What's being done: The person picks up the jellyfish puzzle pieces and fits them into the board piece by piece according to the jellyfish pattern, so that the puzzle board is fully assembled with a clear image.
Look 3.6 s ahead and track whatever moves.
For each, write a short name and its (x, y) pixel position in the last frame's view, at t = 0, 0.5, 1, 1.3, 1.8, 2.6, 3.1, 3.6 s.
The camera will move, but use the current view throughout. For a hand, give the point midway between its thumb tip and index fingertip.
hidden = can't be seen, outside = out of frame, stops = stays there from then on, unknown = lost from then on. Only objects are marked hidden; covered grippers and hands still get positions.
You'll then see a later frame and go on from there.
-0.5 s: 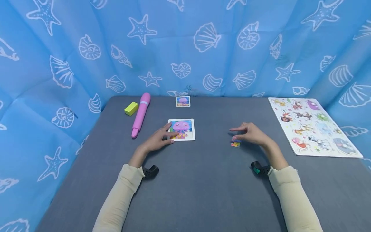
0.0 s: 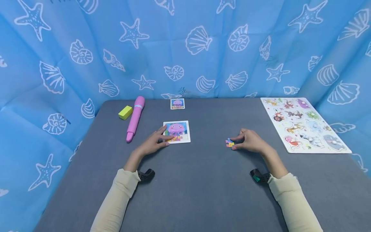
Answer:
small colorful jigsaw piece: (230, 143) (226, 139) (196, 134) (186, 136) stops
right hand: (235, 144) (230, 141) (202, 135) (190, 136) (187, 136) (186, 136) (186, 136) (193, 122)

